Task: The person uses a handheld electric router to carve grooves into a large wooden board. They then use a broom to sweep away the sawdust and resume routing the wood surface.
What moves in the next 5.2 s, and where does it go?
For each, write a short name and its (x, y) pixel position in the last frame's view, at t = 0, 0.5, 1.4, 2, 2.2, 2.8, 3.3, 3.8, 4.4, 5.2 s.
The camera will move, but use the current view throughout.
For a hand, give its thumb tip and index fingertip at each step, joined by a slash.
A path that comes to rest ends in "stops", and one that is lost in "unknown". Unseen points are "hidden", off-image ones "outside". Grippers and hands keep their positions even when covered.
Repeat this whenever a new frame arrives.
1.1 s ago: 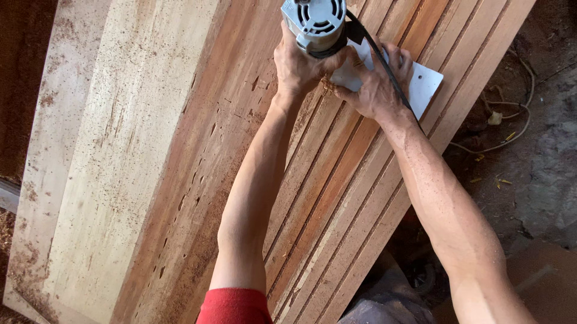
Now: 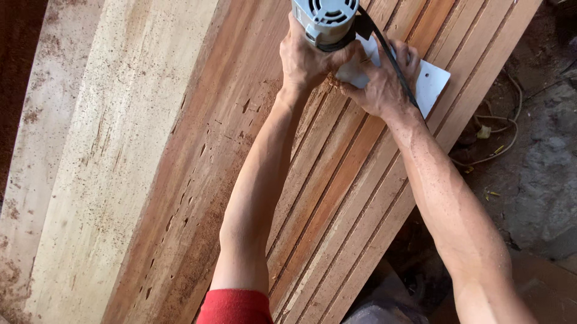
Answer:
gray electric router with white guide base: (332, 27) (337, 12) outside outside outside outside outside outside outside outside
left hand: (357, 45)/(311, 12) (365, 29)/outside outside outside outside outside outside outside outside outside
right hand: (339, 92)/(359, 52) (345, 82)/(367, 39) (353, 58)/(378, 16) (363, 40)/(387, 4) (365, 34)/outside (370, 24)/outside (375, 17)/outside (381, 3)/outside outside outside

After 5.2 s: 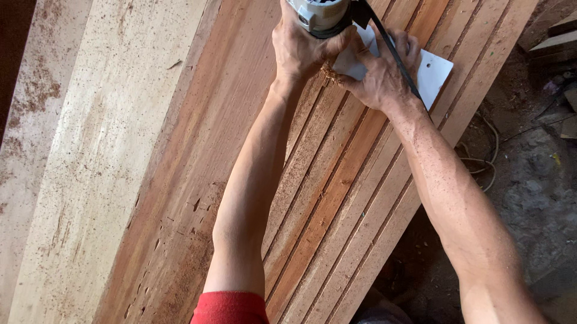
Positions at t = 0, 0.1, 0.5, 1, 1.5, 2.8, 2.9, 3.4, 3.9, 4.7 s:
gray electric router with white guide base: (325, 15) (327, 13) (331, 4) outside outside outside outside outside outside outside
left hand: (352, 30)/outside (354, 28)/outside (359, 19)/outside (365, 4)/outside outside outside outside outside outside outside
right hand: (336, 85)/(357, 41) (336, 83)/(356, 39) (341, 75)/(362, 33) (345, 64)/(364, 15) (352, 54)/(371, 5) (366, 23)/outside (366, 20)/outside (373, 16)/outside outside outside

